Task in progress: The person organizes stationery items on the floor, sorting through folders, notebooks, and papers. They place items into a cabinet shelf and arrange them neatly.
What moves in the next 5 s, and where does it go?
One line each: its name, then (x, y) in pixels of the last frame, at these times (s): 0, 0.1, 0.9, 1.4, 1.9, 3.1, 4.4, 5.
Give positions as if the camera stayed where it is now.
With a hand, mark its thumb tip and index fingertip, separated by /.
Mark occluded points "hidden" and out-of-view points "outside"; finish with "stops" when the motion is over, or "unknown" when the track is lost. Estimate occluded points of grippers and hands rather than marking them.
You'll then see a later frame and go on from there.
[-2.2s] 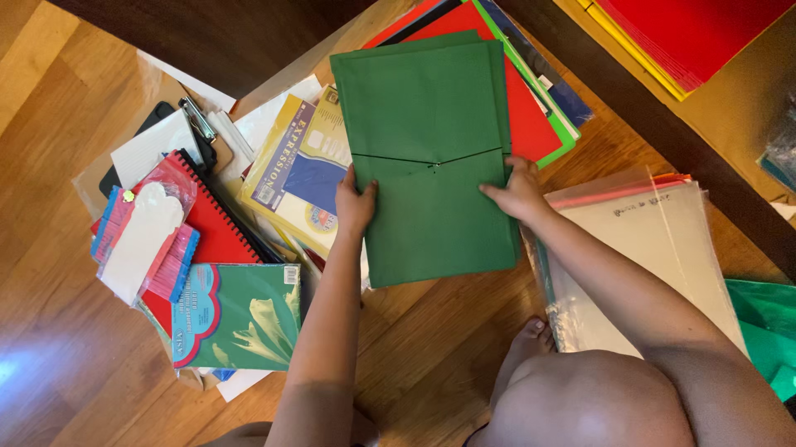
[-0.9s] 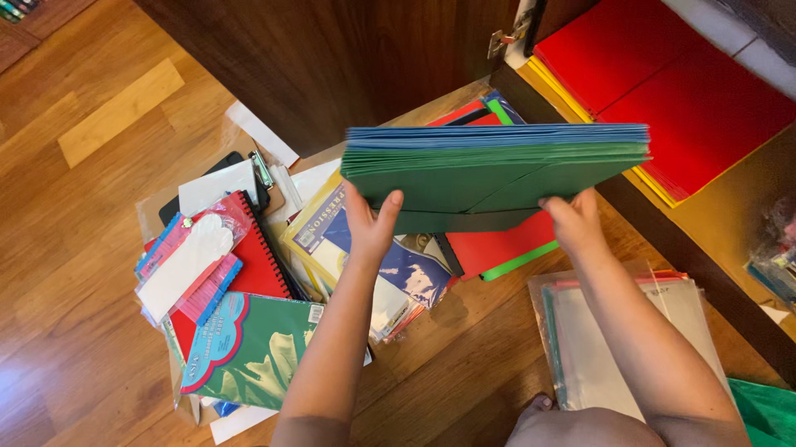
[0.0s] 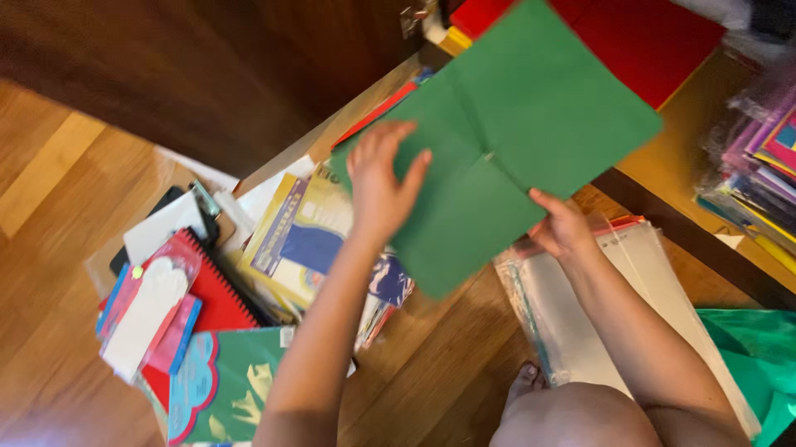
stack of green and blue envelopes: (491, 147) (545, 109) (592, 69) (615, 104) stops
bunch of clear plastic sleeves: (616, 317) (616, 317) (616, 317) (616, 317) (616, 317) (618, 321) (635, 279) (547, 249)
stack of colored folders with clear covers: (591, 236) (591, 236) (591, 236) (591, 236) (591, 236) (615, 299) (709, 231) (537, 208)
stack of red spiral clearbooks: (379, 112) (379, 112) (379, 112) (406, 159) (431, 163) stops
blue and green clearbooks: (508, 164) (508, 164) (508, 164) (479, 125) (526, 150) stops
left hand: (423, 155)/(402, 121) (454, 171)/(432, 131) (447, 170)/(434, 153) (378, 214)/(362, 213) (420, 232)/(390, 211) (551, 318)/(545, 288) (565, 254)/(544, 197) (504, 234)/(480, 217)
right hand: (534, 190)/(524, 177) (569, 165)/(557, 154) (553, 63)/(538, 72) (466, 174)/(482, 154) (527, 191)/(527, 177) (649, 377)/(663, 342) (704, 263)/(755, 228) (587, 234)/(605, 226)

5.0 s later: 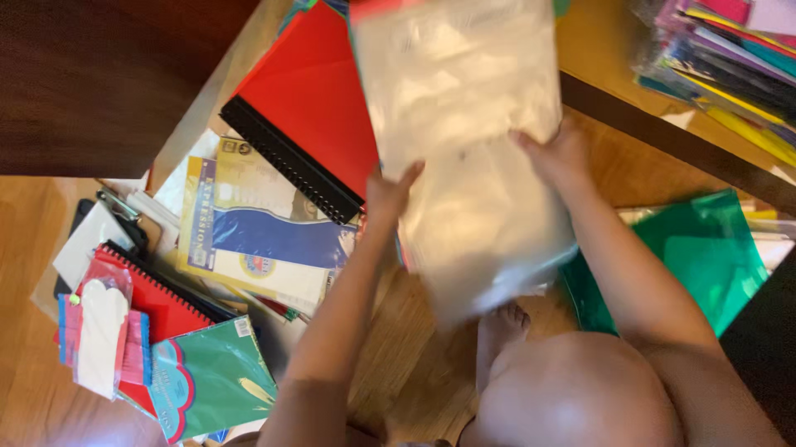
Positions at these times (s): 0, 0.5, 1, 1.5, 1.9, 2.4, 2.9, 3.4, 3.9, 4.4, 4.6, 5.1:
bunch of clear plastic sleeves: (473, 161) (447, 189) (447, 181) (431, 168) (436, 169) (464, 233) (456, 285) (564, 178) (510, 217) (674, 216) (678, 180) (655, 191)
stack of colored folders with clear covers: (454, 118) (408, 157) (405, 151) stops
left hand: (421, 160)/(395, 148) (387, 231)/(359, 222) (411, 227)/(380, 203) (391, 184)/(354, 164) (391, 199)/(361, 176) (415, 263)/(389, 236) (393, 263)/(386, 235) (444, 219)/(447, 209) (459, 197)/(456, 179) (533, 197)/(540, 173) (556, 146)/(559, 139) (564, 124)/(576, 113)
right hand: (510, 132)/(529, 115) (472, 144)/(496, 142) (506, 172)/(527, 170) (476, 151)/(492, 128) (480, 166)/(508, 142) (500, 263)/(508, 243) (501, 317)/(489, 300) (569, 251)/(586, 228) (564, 230)/(575, 215) (710, 229)/(760, 232) (729, 213)/(781, 212) (672, 200)/(685, 186)

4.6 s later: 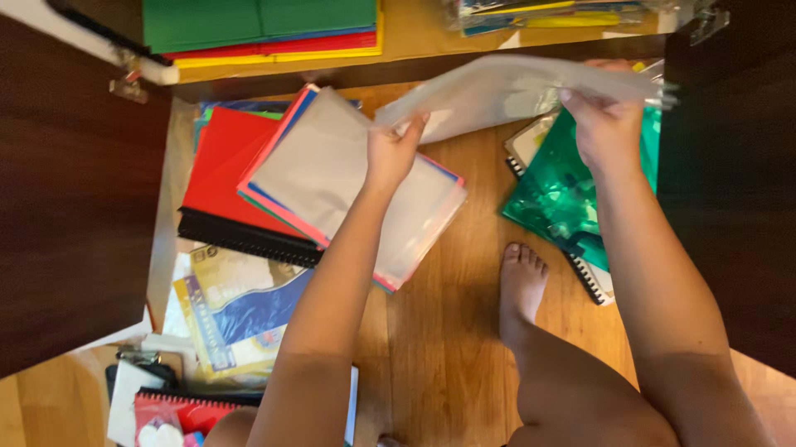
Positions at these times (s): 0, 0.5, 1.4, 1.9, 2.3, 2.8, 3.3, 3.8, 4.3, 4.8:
bunch of clear plastic sleeves: (516, 93) (530, 107) (496, 20) (509, 55) (531, 25) (414, 81) (357, 191) (398, 200) (495, 105) (510, 125)
stack of colored folders with clear covers: (348, 186) (348, 186) (348, 186) (348, 186) (348, 186) (348, 186) (348, 186) (392, 200) (457, 50) (471, 13)
left hand: (423, 119)/(424, 113) (428, 100)/(433, 88) (413, 71)/(400, 58) (430, 92)/(419, 76) (430, 77)/(421, 66) (387, 168)/(361, 155) (349, 245)/(319, 246) (377, 235)/(366, 235) (355, 153)/(332, 133) (349, 125)/(369, 111)
right hand: (562, 95)/(588, 75) (550, 106)/(552, 90) (549, 43)/(553, 30) (541, 67)/(548, 46) (553, 60)/(555, 52) (486, 96)/(479, 72) (392, 165)/(393, 135) (436, 186)/(430, 183) (482, 52)/(481, 39) (499, 74)/(499, 37)

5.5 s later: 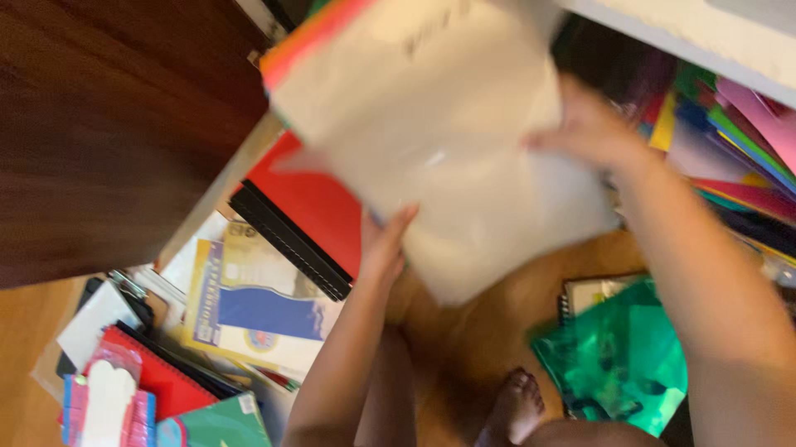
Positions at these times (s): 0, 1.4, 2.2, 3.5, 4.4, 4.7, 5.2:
bunch of clear plastic sleeves: (442, 143) (447, 71) outside outside outside hidden hidden
stack of colored folders with clear covers: (417, 124) (423, 86) (373, 60) stops
green plastic case with handle: (622, 354) (622, 354) (699, 386) (559, 328) (525, 113) (465, 16) outside
clear document envelopes with pink clasps: (595, 296) (595, 296) (619, 296) (541, 243) (554, 295) stops
left hand: (415, 205)/(385, 180) (384, 52)/(379, 74) (620, 293)/(615, 263) (409, 277)/(407, 272) (257, 106)/(297, 90) (374, 67)/(372, 67) (406, 43)/(409, 56)
right hand: (527, 145)/(527, 88) (519, 101)/(545, 113) (594, 404)/(661, 385) (589, 391)/(640, 392) (522, 238)/(541, 192) (468, 150)/(492, 118) (540, 66)/(564, 53)

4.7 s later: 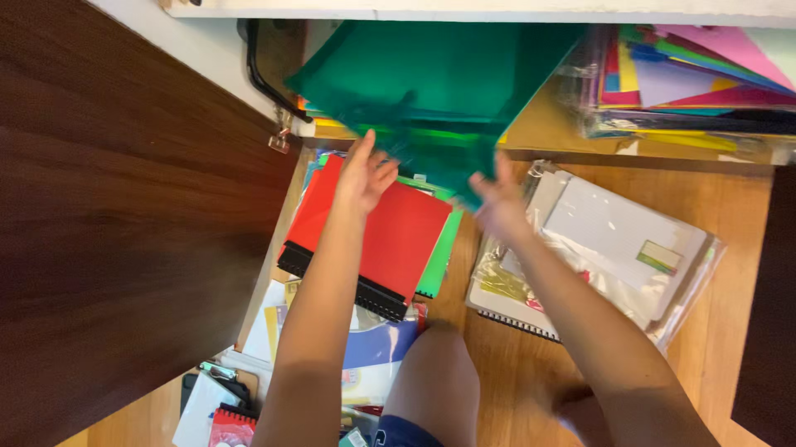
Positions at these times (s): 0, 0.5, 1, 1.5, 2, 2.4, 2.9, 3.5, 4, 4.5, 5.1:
green plastic case with handle: (435, 87) (393, 65) (394, 112) (394, 112) (394, 112) (394, 112) (394, 112) hidden hidden hidden hidden
clear document envelopes with pink clasps: (597, 255) (597, 255) (586, 274) (587, 273) (573, 285) (578, 293) (557, 292) (416, 103) (396, 41) (406, 53) (388, 60)
left hand: (369, 139)/(367, 139) (384, 108)/(390, 116) (492, 250)/(489, 246) (490, 255)/(481, 249) (463, 295)/(461, 283) (490, 284)/(481, 289) (441, 294)/(433, 279) (251, 150)/(274, 122) (293, 65)/(272, 40) (292, 55)/(281, 48) (346, 68)/(338, 108)
right hand: (472, 176)/(481, 143) (501, 84)/(516, 65) (597, 271)/(600, 249) (674, 313)/(696, 312) (655, 337)/(667, 329) (662, 322)/(659, 330) (648, 336)/(641, 320) (530, 133)/(533, 119) (501, 10)/(503, 2) (500, 22)/(499, 22) (481, 29)/(488, 20)

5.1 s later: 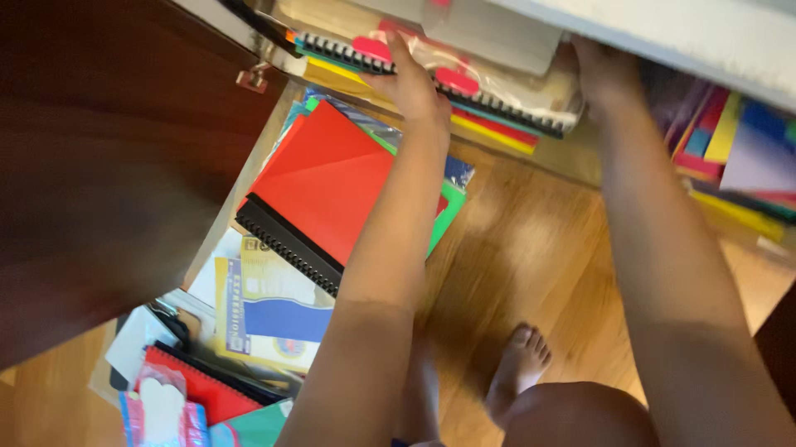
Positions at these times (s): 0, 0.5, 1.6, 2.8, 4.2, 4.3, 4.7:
clear document envelopes with pink clasps: (454, 52) (485, 39) (531, 23) stops
stack of red spiral clearbooks: (333, 192) (333, 192) (383, 251) (463, 354) stops
blue and green clearbooks: (450, 196) (450, 196) (309, 167) (346, 233) (298, 145) (364, 169) (416, 221)
left hand: (393, 38)/(366, 76) (327, 116)/(322, 101) (371, 294)/(326, 295) (342, 245)/(328, 233) (274, 310)/(205, 276) (308, 305)/(249, 269) (351, 289)/(333, 271)
right hand: (576, 33)/(587, 21) (431, 109)/(445, 47) (459, 247)/(457, 226) (417, 292)/(389, 256) (410, 213)/(404, 174) (426, 225)/(420, 187) (443, 224)/(435, 200)

